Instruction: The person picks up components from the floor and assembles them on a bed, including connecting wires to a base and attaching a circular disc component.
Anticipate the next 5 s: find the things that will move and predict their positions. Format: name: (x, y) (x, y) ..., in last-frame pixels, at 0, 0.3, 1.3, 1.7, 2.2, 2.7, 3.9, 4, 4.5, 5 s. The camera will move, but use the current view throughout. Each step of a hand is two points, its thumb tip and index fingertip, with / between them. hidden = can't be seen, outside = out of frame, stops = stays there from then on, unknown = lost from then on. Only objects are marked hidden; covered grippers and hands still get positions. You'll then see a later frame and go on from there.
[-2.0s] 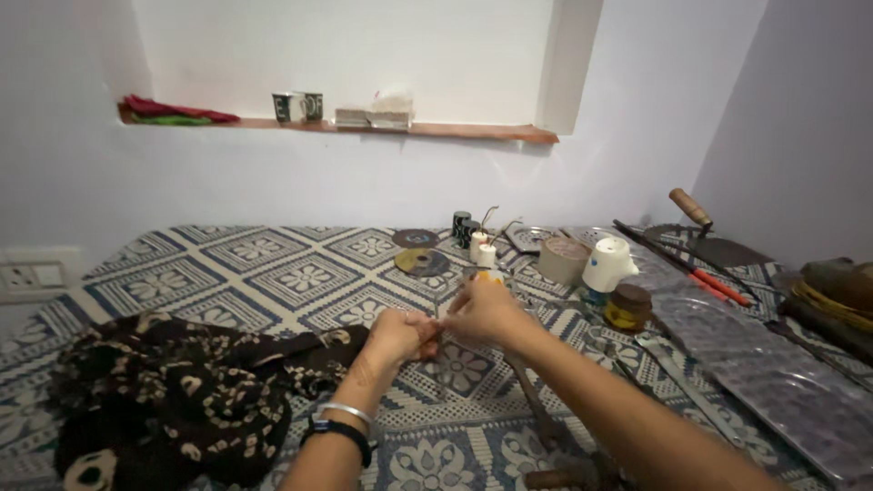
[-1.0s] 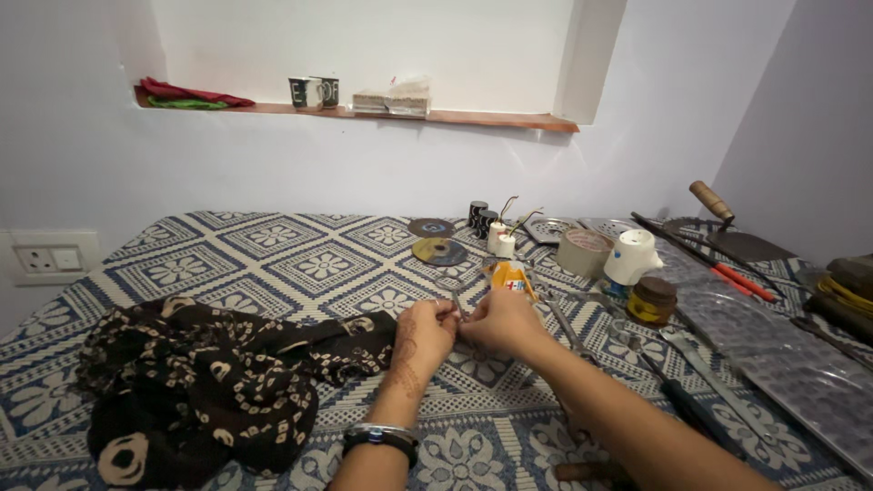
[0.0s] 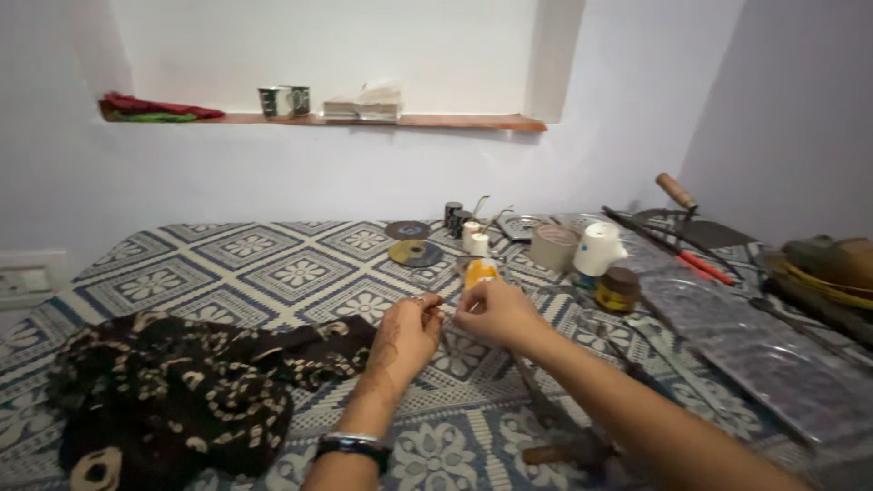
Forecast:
black-handled screwdriver: hidden hidden hidden outside outside outside (455, 359) (427, 352) (348, 322) (322, 331)
black patterned cloth: (184, 396) (184, 396) hidden hidden hidden hidden (144, 387) (146, 385) (137, 406) (122, 420)
left hand: (439, 316)/(439, 302) (539, 323)/(533, 286) outside outside outside outside (297, 364)/(292, 345) (286, 350)/(285, 327) (308, 375)/(312, 350) (296, 346)/(297, 316)
right hand: (455, 318)/(468, 315) (565, 327)/(566, 313) outside outside outside outside (459, 354)/(456, 345) (426, 351)/(429, 344) (344, 328)/(346, 329) (331, 329)/(340, 304)

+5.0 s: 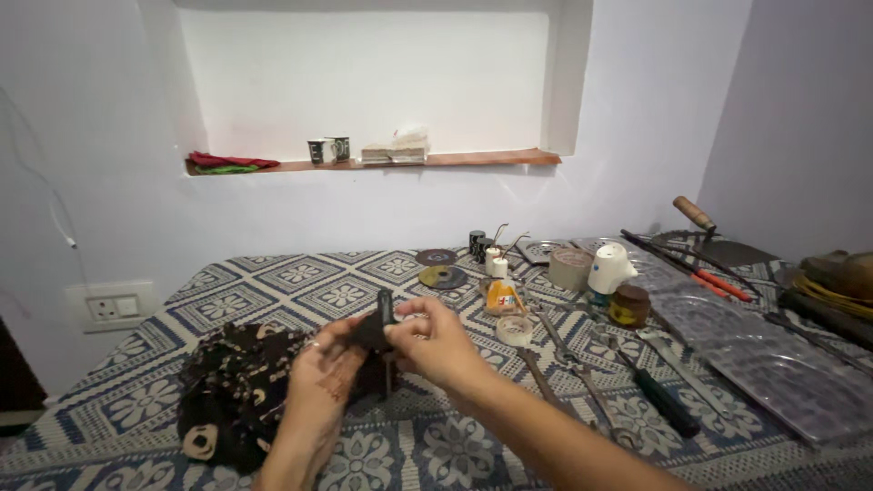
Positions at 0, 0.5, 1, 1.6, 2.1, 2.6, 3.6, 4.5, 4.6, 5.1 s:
black-handled screwdriver: (386, 334) (369, 350) (458, 356) (491, 397) (494, 402) (501, 408) stops
left hand: (365, 347)/(365, 324) (355, 339)/(355, 332) (324, 369)/(338, 340) (397, 400)/(390, 368) (396, 395)/(386, 376) (390, 397)/(384, 377) outside/(166, 463) unknown
right hand: (393, 333)/(397, 315) (371, 361)/(363, 364) (461, 354)/(460, 334) (482, 398)/(494, 379) (483, 388)/(500, 377) (471, 374)/(480, 361) outside outside outside outside

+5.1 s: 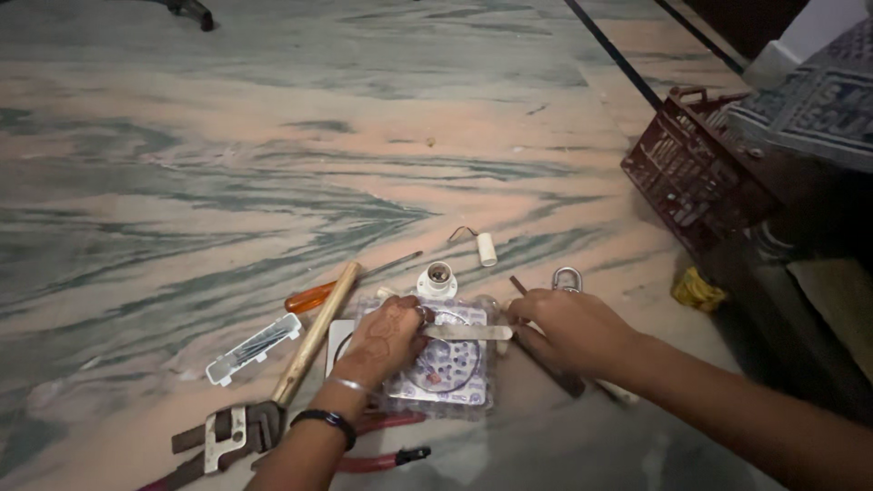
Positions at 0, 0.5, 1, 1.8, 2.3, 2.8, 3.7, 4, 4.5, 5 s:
flat metal strip with rounded ends: (443, 331) (452, 325) outside outside outside outside outside outside hidden hidden
left hand: (425, 342)/(428, 322) (434, 340)/(432, 319) (812, 147)/(805, 114) outside outside outside outside outside unknown
right hand: (515, 332)/(514, 324) (556, 309)/(547, 301) outside outside outside unknown

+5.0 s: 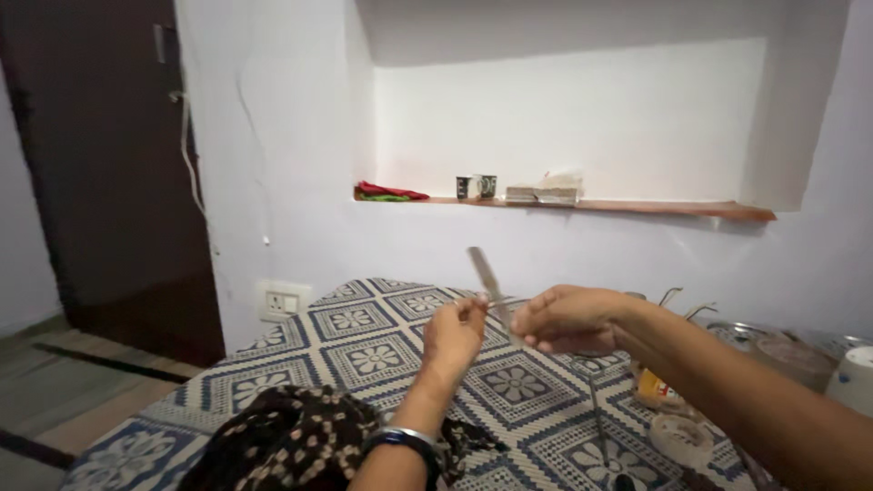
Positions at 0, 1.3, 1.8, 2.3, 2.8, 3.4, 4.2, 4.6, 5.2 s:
flat metal strip with rounded ends: (496, 300) (536, 321) (533, 328) (533, 328) hidden hidden hidden hidden hidden
left hand: (489, 305)/(484, 312) (485, 377)/(458, 365) (487, 381)/(458, 370) (394, 347)/(383, 306) outside unknown
right hand: (519, 329)/(523, 334) (537, 336)/(544, 335) (544, 319)/(544, 315) (423, 295)/(424, 285) outside outside outside outside outside

